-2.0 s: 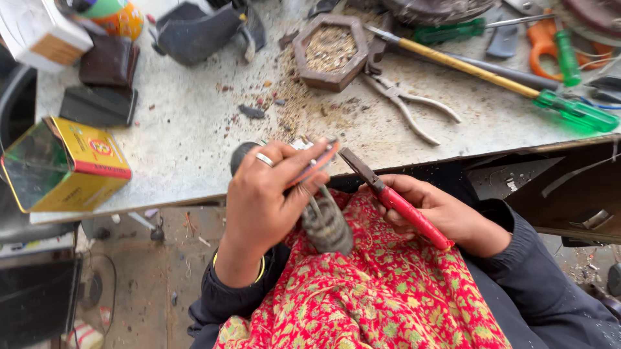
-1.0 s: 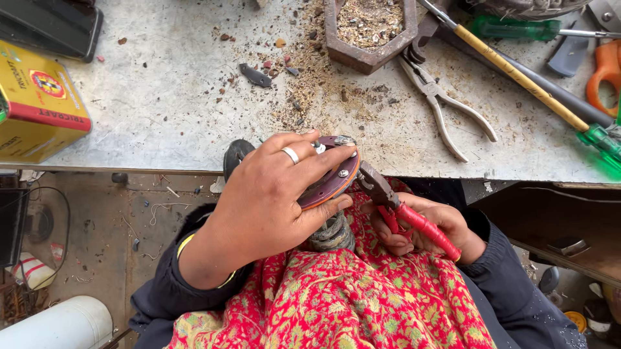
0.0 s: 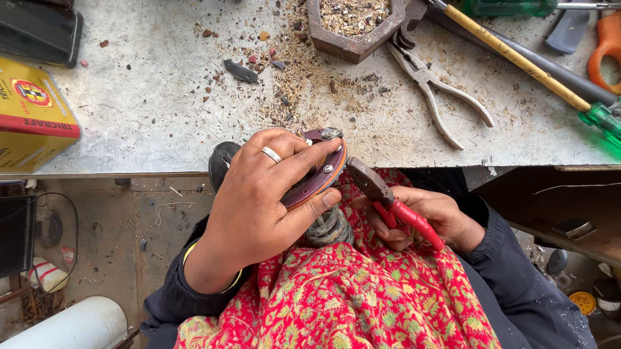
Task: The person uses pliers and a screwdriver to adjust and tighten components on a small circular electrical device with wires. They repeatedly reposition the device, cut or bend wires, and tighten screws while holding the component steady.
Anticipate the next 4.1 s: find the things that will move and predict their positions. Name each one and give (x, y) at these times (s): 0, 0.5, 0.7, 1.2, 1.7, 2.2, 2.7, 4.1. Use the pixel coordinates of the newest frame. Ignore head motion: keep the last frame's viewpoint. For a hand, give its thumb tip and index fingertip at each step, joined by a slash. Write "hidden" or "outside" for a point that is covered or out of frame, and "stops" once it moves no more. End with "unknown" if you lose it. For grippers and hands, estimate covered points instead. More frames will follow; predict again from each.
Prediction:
round maroon flange with coiled heating element: (315, 186) (314, 189) (312, 190) (308, 196) (306, 197) (349, 211) (388, 249) (386, 218)
red-handled combination pliers: (390, 204) (392, 202) (392, 203) (390, 206) (381, 209) (405, 218) (444, 255) (474, 262)
silver needle-nose pliers: (432, 85) (432, 85) (432, 85) (432, 85) (432, 85) (432, 85) (432, 85) (420, 119)
left hand: (335, 198)/(332, 144) (334, 199)/(332, 148) (333, 200)/(328, 148) (331, 206)/(324, 153) (327, 205)/(318, 153) (372, 225)/(372, 165) (404, 262)/(418, 200) (402, 134)/(430, 135)
right hand: (402, 214)/(357, 202) (395, 198)/(352, 202) (465, 196)/(358, 198) (407, 234)/(363, 204) (377, 242)/(367, 181) (399, 258)/(394, 194) (459, 303)/(408, 230) (491, 302)/(437, 256)

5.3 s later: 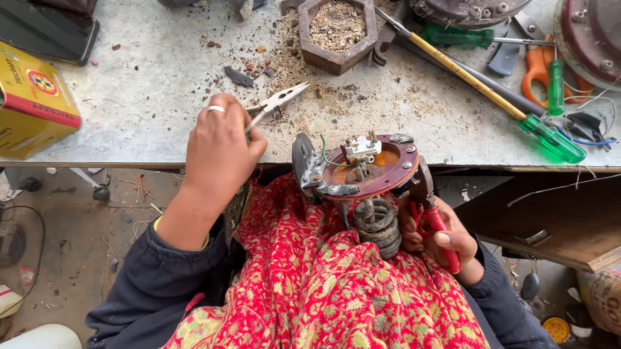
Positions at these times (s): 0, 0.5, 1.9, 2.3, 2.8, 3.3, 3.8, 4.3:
round maroon flange with coiled heating element: (364, 181) (357, 173) (341, 153) stops
red-handled combination pliers: (432, 213) (425, 209) (396, 200) stops
silver needle-nose pliers: (264, 107) (287, 146) (342, 141) (337, 140) (343, 136) (344, 137) (328, 145) (321, 138)
left hand: (250, 128)/(238, 126) (277, 163)/(260, 161) (325, 180)/(310, 154) (317, 174)/(303, 150) (293, 165)/(309, 146) (291, 178)/(332, 124) (311, 196)/(343, 129) (287, 157)/(315, 132)
right hand: (443, 237)/(414, 224) (433, 231)/(404, 219) (395, 228)/(377, 178) (394, 228)/(376, 180) (394, 230)/(380, 179) (392, 230)/(376, 181) stops

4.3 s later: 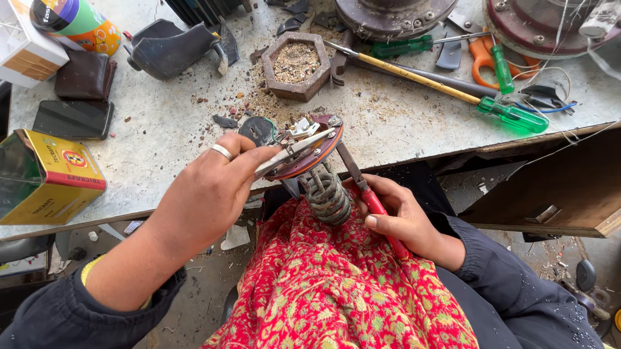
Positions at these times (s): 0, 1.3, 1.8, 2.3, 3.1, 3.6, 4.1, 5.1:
silver needle-nose pliers: (284, 155) (271, 154) (285, 161) (288, 162) (272, 161) (271, 162) (268, 153) (273, 151)
left hand: (253, 175)/(271, 150) (255, 178)/(241, 179) (274, 192)/(253, 182) (279, 191)/(280, 168) (251, 183)/(249, 177) (253, 184)/(261, 172) (243, 173)/(244, 160) (250, 171)/(246, 167)

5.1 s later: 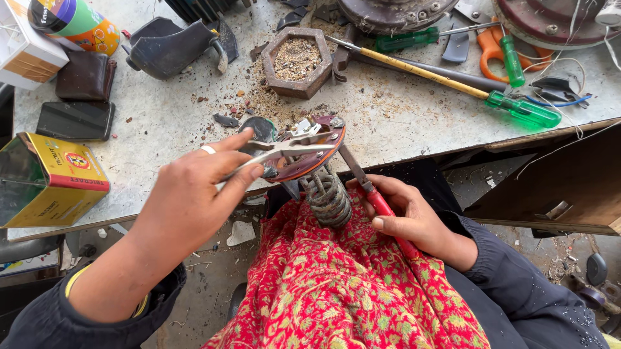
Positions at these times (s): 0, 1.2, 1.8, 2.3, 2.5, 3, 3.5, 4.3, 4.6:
round maroon flange with coiled heating element: (310, 165) (306, 166) (303, 168) (300, 167) (299, 168) stops
silver needle-nose pliers: (275, 151) (282, 160) (268, 155) (264, 128) (272, 119) (262, 113) (274, 113) (271, 108) (272, 109)
left hand: (252, 173)/(248, 167) (265, 182)/(249, 180) (250, 184)/(234, 185) (243, 147)/(227, 145) (247, 138)/(224, 131) (234, 127)/(220, 116) (249, 128)/(236, 118) (233, 121)/(217, 114) (240, 121)/(220, 115)

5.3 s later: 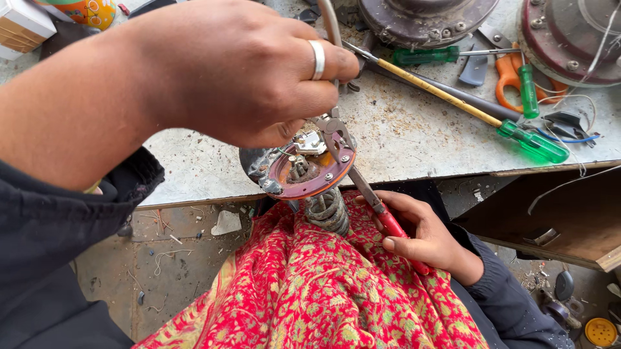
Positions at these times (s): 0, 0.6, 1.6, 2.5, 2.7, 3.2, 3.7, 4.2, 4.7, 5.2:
round maroon flange with coiled heating element: (310, 174) (311, 173) (307, 173) (301, 176) (299, 182) (299, 179) (296, 176) (300, 181) (314, 185) (314, 184)
red-handled combination pliers: (384, 215) (383, 216) (380, 214) (381, 213) (380, 213) (371, 193) (357, 206) (361, 205) (373, 191) (377, 159)
silver needle-nose pliers: (330, 114) (337, 119) (291, 124) (287, 147) (294, 155) (288, 140) (284, 136) (288, 144) (303, 148) (300, 135)
left hand: (284, 121)/(300, 101) (305, 115)/(344, 100) (267, 117)/(294, 104) (285, 159)/(276, 135) (291, 163)/(287, 139) (289, 151)/(292, 119) (284, 145)/(289, 118) (280, 147)/(298, 120) (297, 219)/(307, 135) (288, 199)/(298, 127)
right hand: (385, 244)/(368, 194) (385, 244)/(368, 196) (382, 241)/(366, 194) (383, 244)/(370, 197) (381, 245)/(368, 198) (374, 207)/(374, 171) (370, 229)/(347, 187) (358, 244)/(345, 192) (373, 218)/(371, 177) (385, 163)/(380, 137)

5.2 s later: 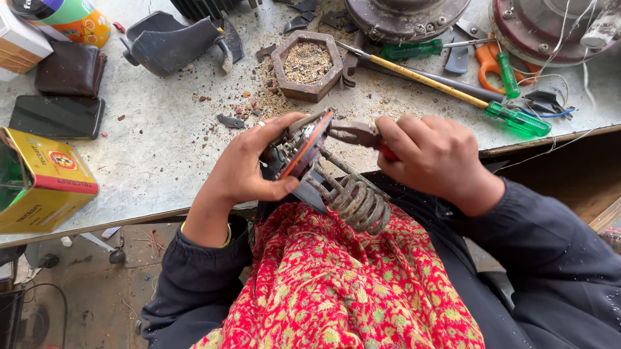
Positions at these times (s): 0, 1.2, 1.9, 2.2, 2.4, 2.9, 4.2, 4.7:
red-handled combination pliers: (376, 142) (385, 164) (387, 174) (379, 182) (375, 160) (381, 167) (363, 128) (376, 129)
silver needle-nose pliers: (303, 123) (301, 149) (295, 145) (299, 158) (299, 155) (298, 153) (289, 144) (291, 143)
left hand: (295, 186)/(300, 117) (315, 208)/(290, 133) (304, 197)/(289, 132) (305, 217)/(295, 141) (305, 210)/(294, 141) (304, 201)/(291, 139) (308, 194)/(276, 138) (309, 194)/(275, 138)
right hand: (383, 146)/(378, 119) (385, 186)/(377, 148) (395, 206)/(355, 176) (384, 210)/(362, 164) (389, 159)/(371, 133) (399, 196)/(376, 159) (366, 130)/(339, 116) (368, 131)/(336, 124)

